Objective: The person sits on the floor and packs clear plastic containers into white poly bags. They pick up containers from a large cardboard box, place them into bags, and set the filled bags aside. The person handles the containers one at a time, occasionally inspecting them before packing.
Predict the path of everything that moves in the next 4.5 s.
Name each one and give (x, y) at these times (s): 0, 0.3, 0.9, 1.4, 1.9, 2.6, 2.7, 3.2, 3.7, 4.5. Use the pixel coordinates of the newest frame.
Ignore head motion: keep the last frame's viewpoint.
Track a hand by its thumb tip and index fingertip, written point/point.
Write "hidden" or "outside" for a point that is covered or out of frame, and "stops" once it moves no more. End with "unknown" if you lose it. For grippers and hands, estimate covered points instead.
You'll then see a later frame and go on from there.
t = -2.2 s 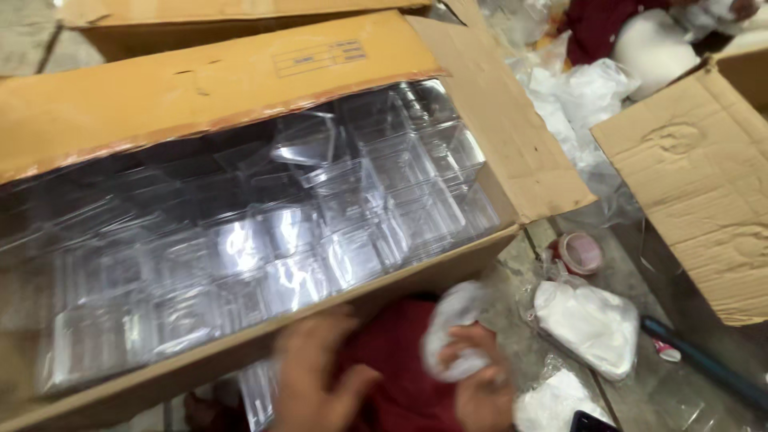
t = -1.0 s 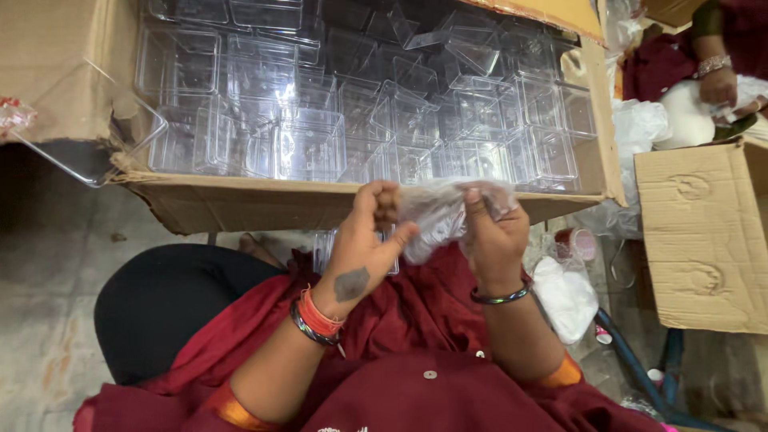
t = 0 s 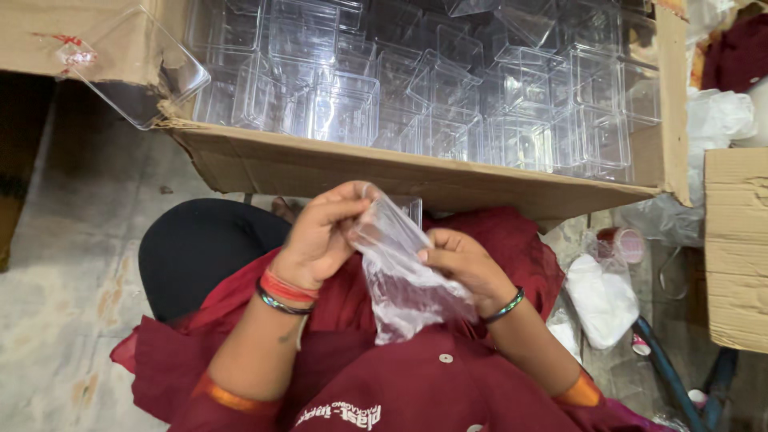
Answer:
crumpled translucent poly bag: (402, 274) (393, 245) (398, 231) (419, 268) (537, 249) hidden hidden hidden hidden hidden
white poly bag: hidden hidden hidden hidden hidden (589, 294) (588, 295) (586, 293) (613, 282) (511, 312)
left hand: (361, 202)/(366, 202) (360, 204)/(357, 190) (358, 203)/(359, 197) (387, 236)/(392, 242) (430, 232)/(436, 225) (396, 203)/(392, 194) (402, 207)/(399, 201) (404, 213)/(404, 203) (422, 216)/(421, 206) (475, 316)/(490, 308)
right hand: (426, 246)/(426, 247) (428, 213)/(426, 198) (405, 212)/(400, 205) (475, 287)/(466, 244) (544, 273)/(543, 254) (576, 278)/(574, 279) (576, 286)/(576, 285) (566, 270)/(568, 275) (610, 288)/(613, 284) (563, 362)/(549, 355)

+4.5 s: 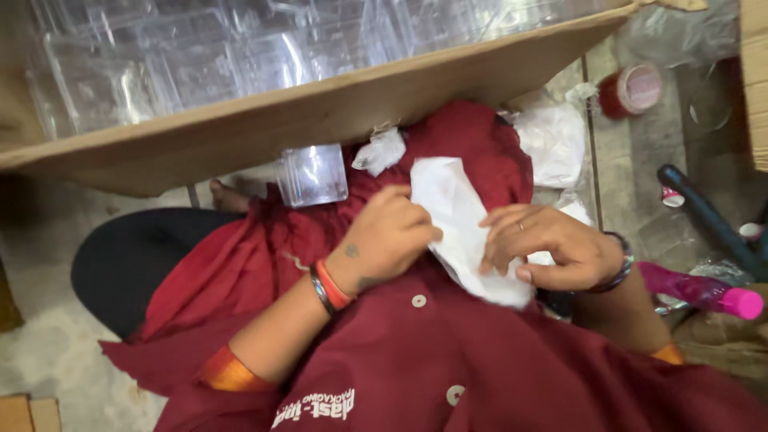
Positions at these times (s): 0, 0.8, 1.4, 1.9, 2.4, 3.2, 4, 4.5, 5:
white poly bag: (462, 228) (451, 214) (483, 242) (488, 239) (522, 157) (459, 214) (409, 243) (346, 289) (363, 236)
left hand: (430, 242)/(442, 230) (449, 280)/(466, 270) (454, 283)/(459, 273) (453, 281)/(464, 273) (489, 285)/(505, 259) (424, 206)/(423, 188) (377, 186)/(373, 182) (268, 189)/(281, 196) (270, 175)/(281, 183)
right hand: (521, 268)/(510, 263) (466, 207)/(477, 174) (677, 102)/(691, 115) (522, 217)/(508, 221) (570, 144)/(560, 141) (487, 220)/(462, 152) (427, 187)/(430, 188) (382, 184)/(363, 205) (367, 177)/(348, 195)

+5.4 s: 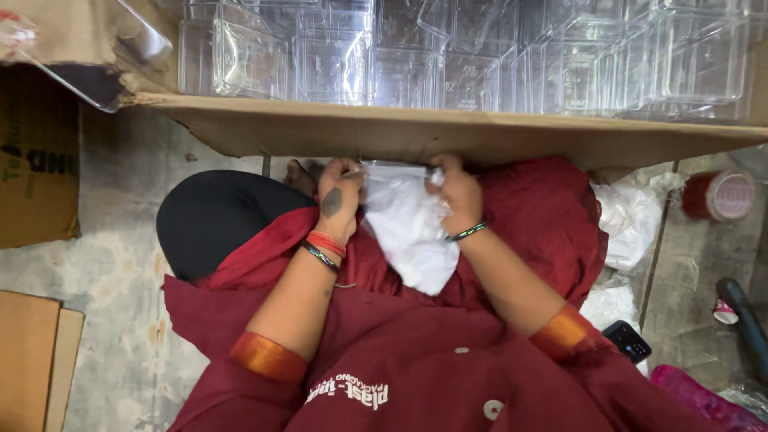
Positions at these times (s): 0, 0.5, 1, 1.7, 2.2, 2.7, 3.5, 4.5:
white poly bag: (408, 228) (464, 278) (470, 289) (590, 208) (579, 204) (606, 216) (545, 202) (552, 194)
white wiping cloth: (445, 174) (445, 174) (445, 174) (445, 174) (445, 174) (445, 174) (473, 205) (474, 201)
clear plastic container: (394, 178) (394, 178) (394, 178) (395, 179) (396, 179) (377, 176) (394, 175) (392, 177)
left hand: (363, 174)/(361, 166) (444, 221)/(460, 202) (446, 191)/(447, 196) (474, 193)/(459, 157) (399, 163)/(388, 143) (389, 165)/(369, 150) (402, 149)/(406, 157) (402, 149)/(402, 148)
right hand: (431, 179)/(438, 163) (516, 263)/(520, 237) (521, 283)/(500, 263) (670, 204)/(640, 185) (617, 207)/(621, 180) (642, 193)/(654, 179) (460, 157)/(461, 160) (454, 157)/(459, 154)

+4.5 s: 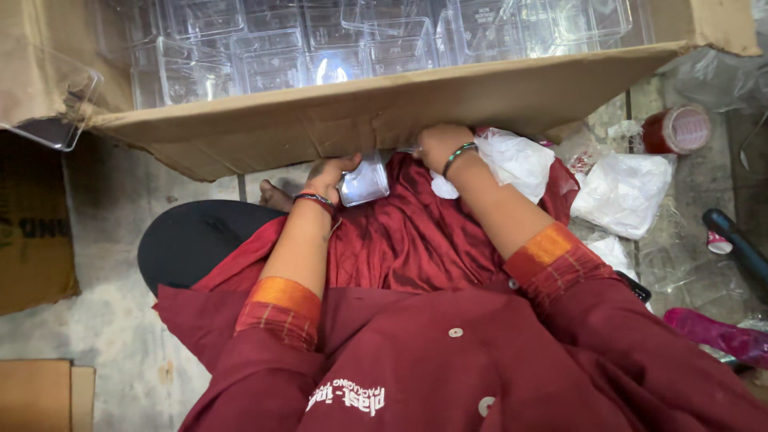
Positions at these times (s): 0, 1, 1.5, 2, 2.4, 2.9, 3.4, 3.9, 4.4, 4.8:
white wiping cloth: (442, 184) (452, 195) (453, 179) (465, 185) (501, 147) (519, 122) (508, 122) (505, 119) (511, 125) (508, 125)
clear plastic container: (362, 179) (384, 163) stops
clear plastic container with lid: hidden hidden outside outside (461, 52) outside outside (519, 8) (526, 7) (519, 13)
left hand: (365, 150)/(367, 151) (325, 63)/(313, 48) outside outside (445, 56)/(440, 23) outside (416, 12)/outside (501, 55)/(467, 10) (513, 68)/outside (516, 60)/outside
right hand: (416, 148)/(421, 145) (436, 150)/(434, 150) (413, 177)/(382, 177) (437, 180)/(390, 175) (537, 82)/outside (636, 8)/outside (588, 39)/outside (575, 39)/outside (558, 55)/outside (554, 57)/outside

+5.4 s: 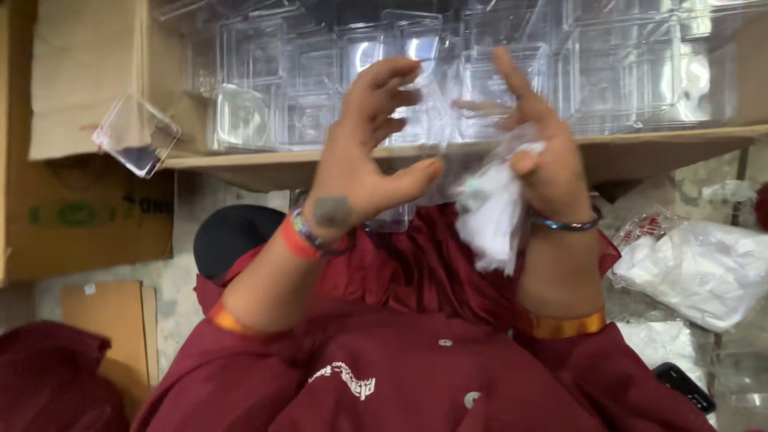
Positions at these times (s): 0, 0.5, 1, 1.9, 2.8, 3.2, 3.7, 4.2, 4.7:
white wiping cloth: (492, 216) (458, 247) (466, 239) (509, 222) (442, 241) (501, 256) (468, 235) (464, 215) (463, 223)
clear plastic container with lid: (462, 132) (400, 178) (417, 179) (376, 205) (385, 213) (391, 218) (391, 218) (391, 218) hidden
clear plastic container with lid: hidden hidden hidden hidden (433, 157) (513, 151) (463, 127) (477, 116) (468, 125)
left hand: (435, 174)/(406, 75) (408, 224)/(384, 134) (416, 211)/(401, 125) (399, 230)/(411, 196) (420, 133)/(406, 117) (433, 153)/(421, 152) (388, 90)/(399, 54) (430, 187)/(410, 96) (461, 200)/(424, 101)
right hand: (524, 172)/(506, 68) (460, 197)/(423, 116) (460, 189)/(428, 116) (524, 146)/(480, 120) (415, 236)/(468, 87) (599, 198)/(487, 66) (517, 190)/(482, 71) (502, 190)/(513, 70) (484, 194)/(503, 75)

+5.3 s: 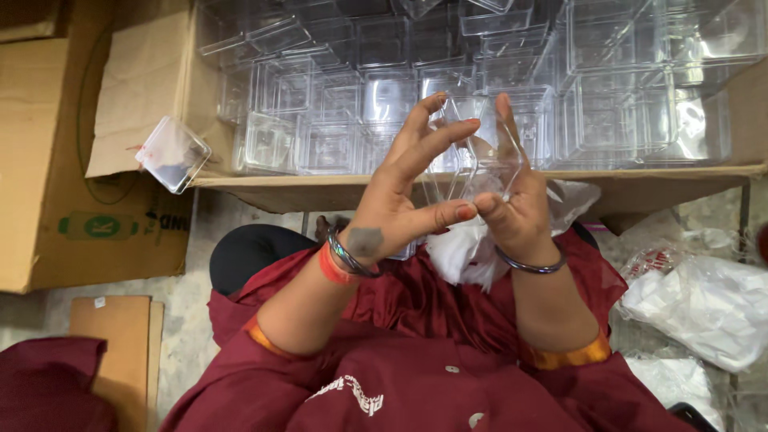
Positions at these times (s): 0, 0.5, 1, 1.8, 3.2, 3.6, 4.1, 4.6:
white wiping cloth: (463, 250) (471, 277) (503, 271) (458, 258) (459, 252) (478, 267) (479, 257) (486, 264)
clear plastic container with lid: (470, 156) (405, 192) (388, 228) hidden (366, 208) stops
clear plastic container with lid: hidden hidden hidden (484, 167) (449, 165) (458, 191) (470, 175) (471, 179)
left hand: (470, 215)/(462, 122) (392, 216)/(377, 157) (378, 221)/(356, 203) (455, 224)/(464, 199) (426, 179)/(408, 119) (440, 250)/(427, 135) (465, 250)/(442, 144) (469, 253)/(454, 145)
right hand: (488, 211)/(503, 113) (439, 246)/(436, 193) (466, 241)/(448, 219) (468, 223)/(482, 117) (453, 232)/(490, 126) (483, 233)/(485, 119) (499, 233)/(496, 128) (496, 238)/(492, 142)

